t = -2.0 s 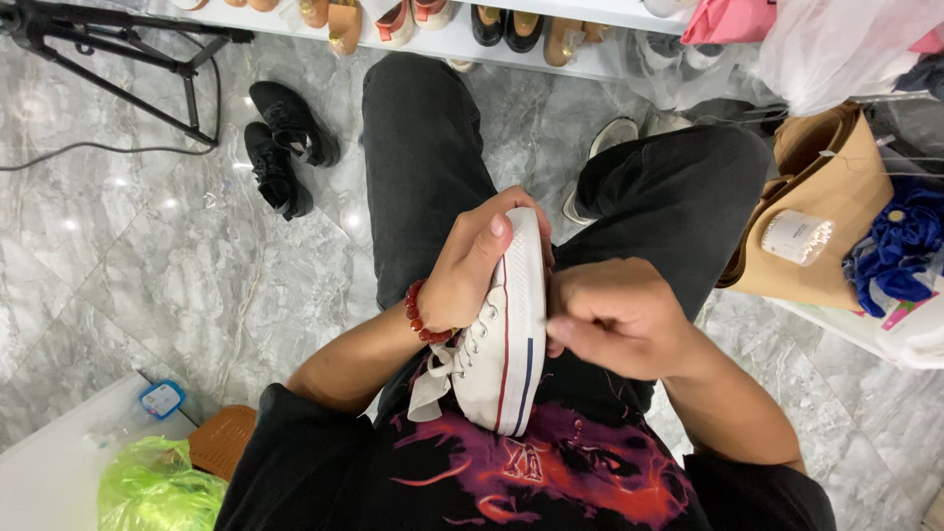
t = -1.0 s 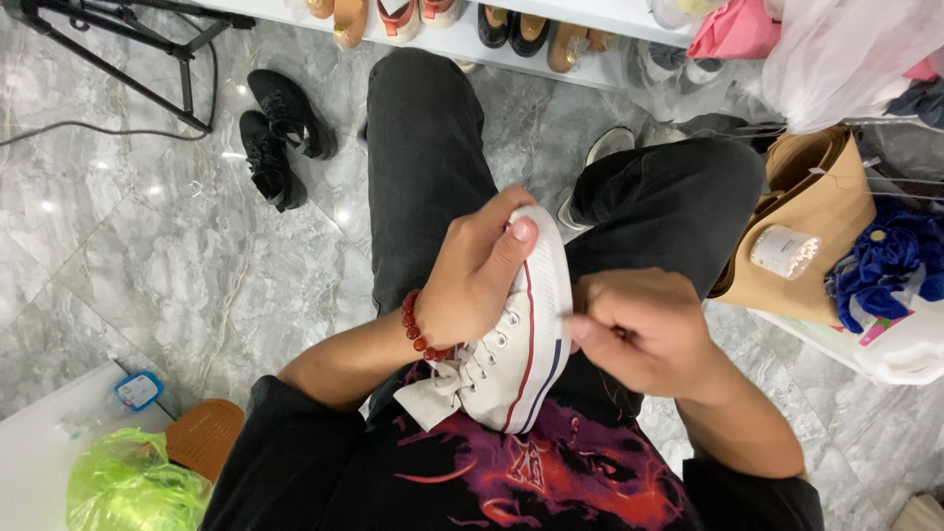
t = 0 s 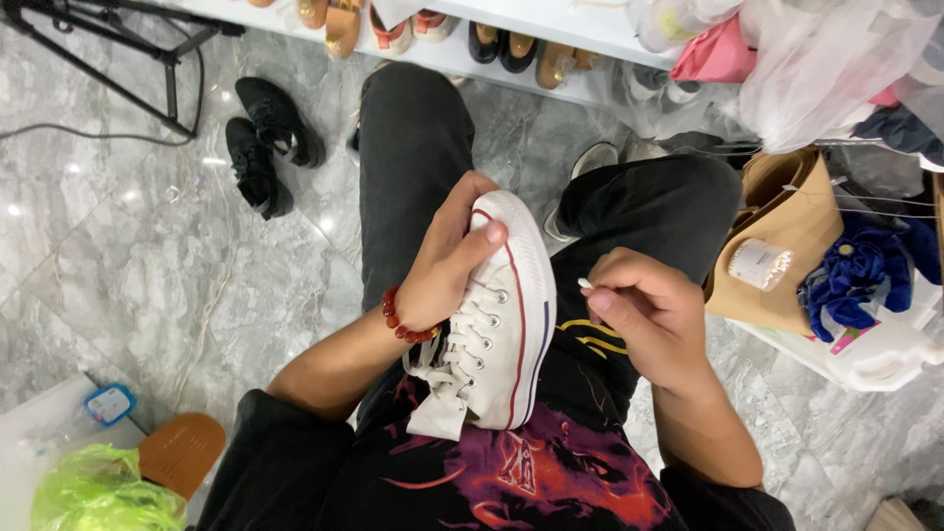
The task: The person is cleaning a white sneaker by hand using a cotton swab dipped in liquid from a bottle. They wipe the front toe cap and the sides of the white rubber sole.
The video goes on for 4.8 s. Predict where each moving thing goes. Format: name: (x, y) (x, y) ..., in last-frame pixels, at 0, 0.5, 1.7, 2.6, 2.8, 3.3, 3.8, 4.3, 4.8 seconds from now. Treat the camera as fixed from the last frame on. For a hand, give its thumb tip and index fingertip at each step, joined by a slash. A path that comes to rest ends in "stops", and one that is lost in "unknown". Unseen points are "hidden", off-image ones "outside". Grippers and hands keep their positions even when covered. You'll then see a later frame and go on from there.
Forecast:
white canvas sneaker with red stripe: (499, 316) (475, 314) (465, 311) (464, 312) (465, 315) (466, 317) (471, 323) (488, 333) (492, 329)
wooden cotton swab: (599, 291) (705, 158) outside outside outside outside (789, 5) (634, 171) (563, 319)
left hand: (497, 227)/(505, 211) (466, 230)/(471, 197) (440, 227)/(449, 203) (441, 230)/(448, 205) (443, 231)/(451, 207) (442, 232)/(451, 208) (467, 261)/(464, 206) (483, 268)/(480, 193) (501, 288)/(488, 212)
right hand: (595, 297)/(593, 295) (690, 181)/(699, 175) (763, 1)/outside outside outside outside/(795, 0) (790, 4)/(797, 9) (663, 183)/(651, 182) (560, 315)/(576, 305)

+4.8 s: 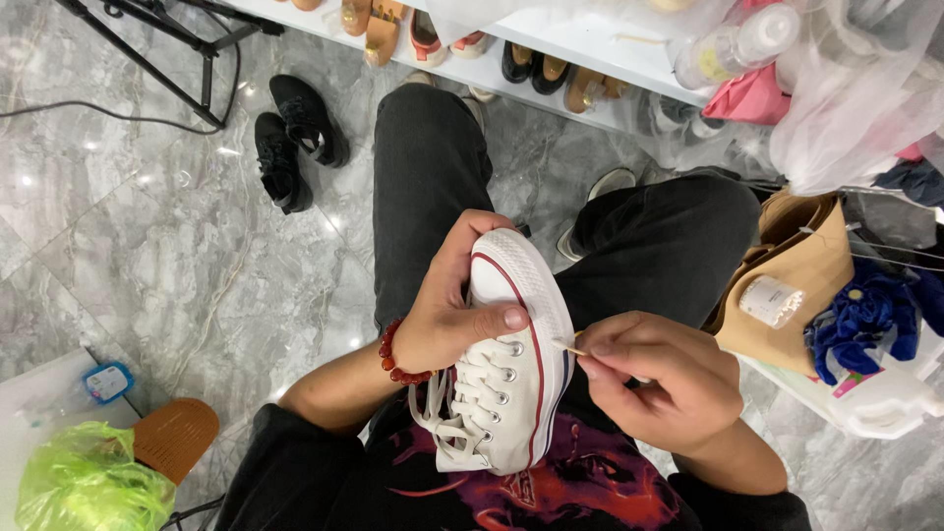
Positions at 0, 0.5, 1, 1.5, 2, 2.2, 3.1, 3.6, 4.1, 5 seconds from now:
white canvas sneaker with red stripe: (513, 357) (514, 363) (516, 367) (525, 369) (524, 370) (522, 373) (527, 375) (527, 378) (526, 380) (523, 370)
wooden cotton swab: (587, 355) (586, 377) (588, 370) (606, 352) (608, 354) (607, 351) (600, 360) (602, 366) (602, 364) (605, 352)
left hand: (526, 317)/(517, 239) (519, 322)/(511, 252) (519, 324)/(516, 255) (533, 357)/(531, 256) (547, 366)/(525, 255) (550, 365)/(523, 255) (558, 370)/(521, 267) (553, 368)/(518, 267) (553, 366)/(515, 267) (551, 358)/(516, 261)
right hand: (582, 350)/(602, 343) (570, 364)/(601, 375) (578, 356)/(608, 365) (585, 346)/(607, 343) (594, 345)/(622, 347) (599, 340)/(620, 335) (582, 342)/(598, 350) (583, 349)/(601, 354) (582, 354)/(599, 350) (595, 349)/(615, 341)

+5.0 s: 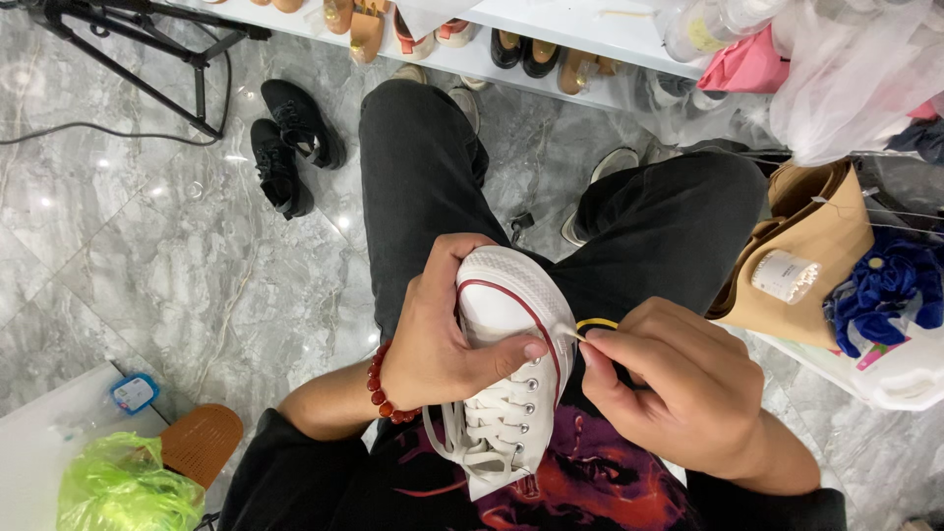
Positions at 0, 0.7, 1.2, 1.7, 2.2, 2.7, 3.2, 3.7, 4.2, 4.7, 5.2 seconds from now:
wooden cotton swab: (593, 344) (584, 334) (585, 347) (582, 339) (582, 338) (578, 344) (576, 353) (576, 355) (574, 359) (580, 362) (595, 346)
left hand: (540, 351)/(499, 254) (542, 350)/(504, 252) (518, 337)/(497, 244) (522, 327)/(504, 242) (522, 324)/(505, 241) (505, 318)/(504, 244) (494, 322)/(498, 243) (497, 320)/(497, 242) (503, 325)/(502, 247) stops
right hand: (583, 341)/(601, 332) (574, 331)/(588, 330) (574, 342)/(596, 350) (564, 333)/(589, 344) (561, 332)/(589, 347) (559, 339)/(579, 342) (561, 345)/(586, 350) (558, 348)/(585, 353) (555, 357)/(583, 360) (564, 361)/(589, 360) (590, 349)/(613, 351)

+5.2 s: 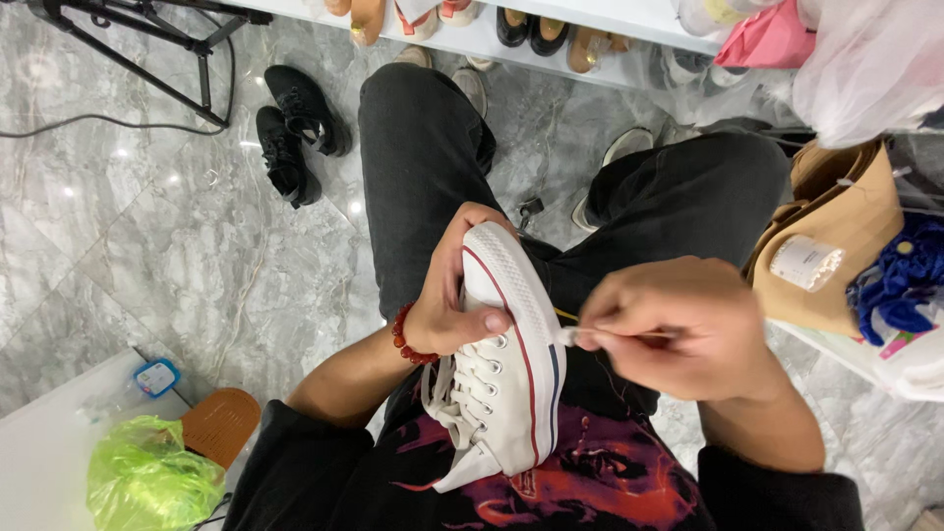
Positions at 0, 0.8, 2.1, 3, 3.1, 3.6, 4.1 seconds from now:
white canvas sneaker with red stripe: (509, 353) (512, 352) (511, 359) (536, 367) (535, 372) (522, 355) (504, 354)
wooden cotton swab: (597, 335) (588, 347) (588, 342) (616, 302) (624, 327) (609, 301) (592, 351)
left hand: (505, 319)/(507, 236) (512, 319)/(511, 238) (513, 341)/(518, 248) (553, 364)/(545, 256) (557, 371)/(547, 261) (528, 338)/(536, 239) (498, 329)/(525, 241)
right hand: (593, 337)/(616, 340) (568, 351)/(604, 354) (563, 336)/(588, 335) (599, 311)/(619, 307) (604, 326)/(627, 325) (589, 306)/(609, 303) (574, 345)/(607, 346)

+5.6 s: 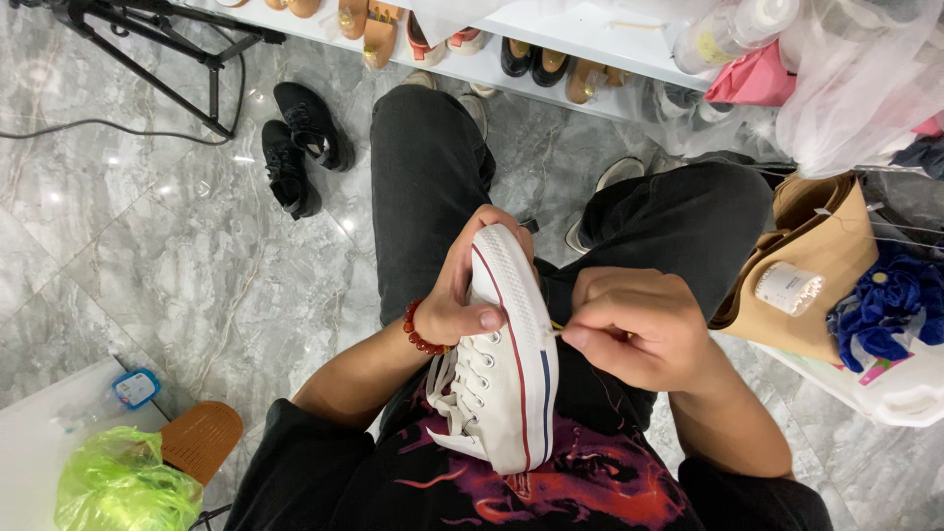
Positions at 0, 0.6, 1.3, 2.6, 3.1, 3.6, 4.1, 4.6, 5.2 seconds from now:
wooden cotton swab: (581, 333) (592, 340) (588, 338) (608, 364) (608, 347) (598, 347) (609, 348) (618, 356) (642, 357)
left hand: (499, 318)/(517, 241) (501, 320)/(522, 244) (515, 321)/(517, 237) (515, 313)/(502, 232) (515, 313)/(503, 233) (522, 303)/(504, 232) (512, 309)/(507, 234) (517, 327)/(532, 242) (550, 354)/(509, 285)
right hand: (566, 333)/(581, 335) (578, 335)/(591, 326) (568, 340)/(578, 332) (560, 339)/(575, 326) (569, 325)/(578, 318) (551, 326)/(564, 317) (560, 332)/(571, 318) (564, 338)/(580, 321) (579, 332)/(596, 319)

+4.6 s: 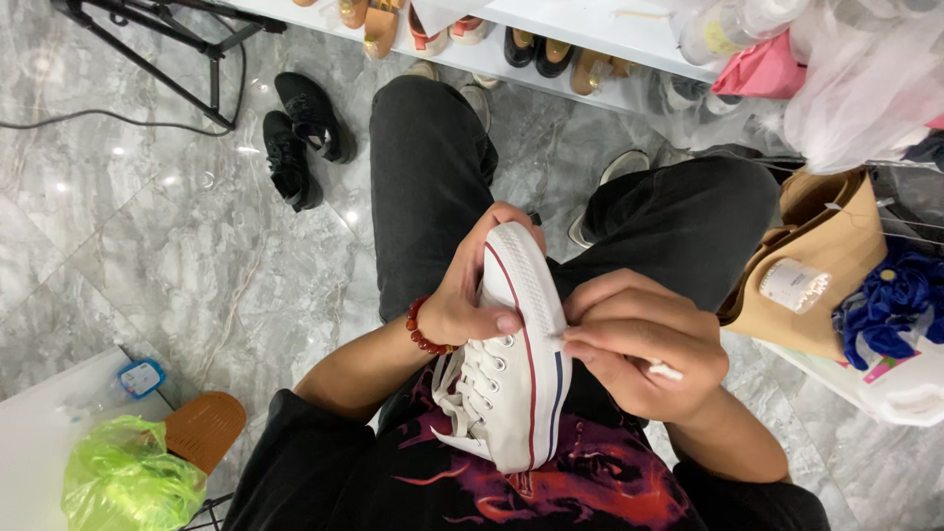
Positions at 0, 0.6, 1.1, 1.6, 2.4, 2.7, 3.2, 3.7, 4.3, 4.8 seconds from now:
white canvas sneaker with red stripe: (516, 353) (502, 337) (506, 329) (508, 334) (527, 341) (526, 345) (526, 348) (525, 336) (529, 339) (534, 341)
wooden cotton swab: (617, 355) (640, 357) (627, 359) (618, 273) (609, 360) (604, 385) (598, 394) (588, 372) (603, 379) (602, 371)
left hand: (516, 325)/(532, 241) (549, 353)/(509, 284) (551, 339)/(511, 296) (528, 302)/(513, 255) (550, 351)/(534, 280) (555, 359)/(527, 280) (555, 361)/(525, 280) (549, 352)/(521, 272) (549, 357)/(526, 277) (552, 358)/(536, 278)
right hand: (563, 337)/(579, 320) (578, 331)/(595, 318) (564, 346)/(587, 322) (573, 264)/(577, 257) (579, 323)/(591, 314) (560, 362)/(574, 344) (553, 362)/(562, 344) (558, 348)/(564, 330) (560, 356)/(574, 341) (555, 349)/(576, 331)

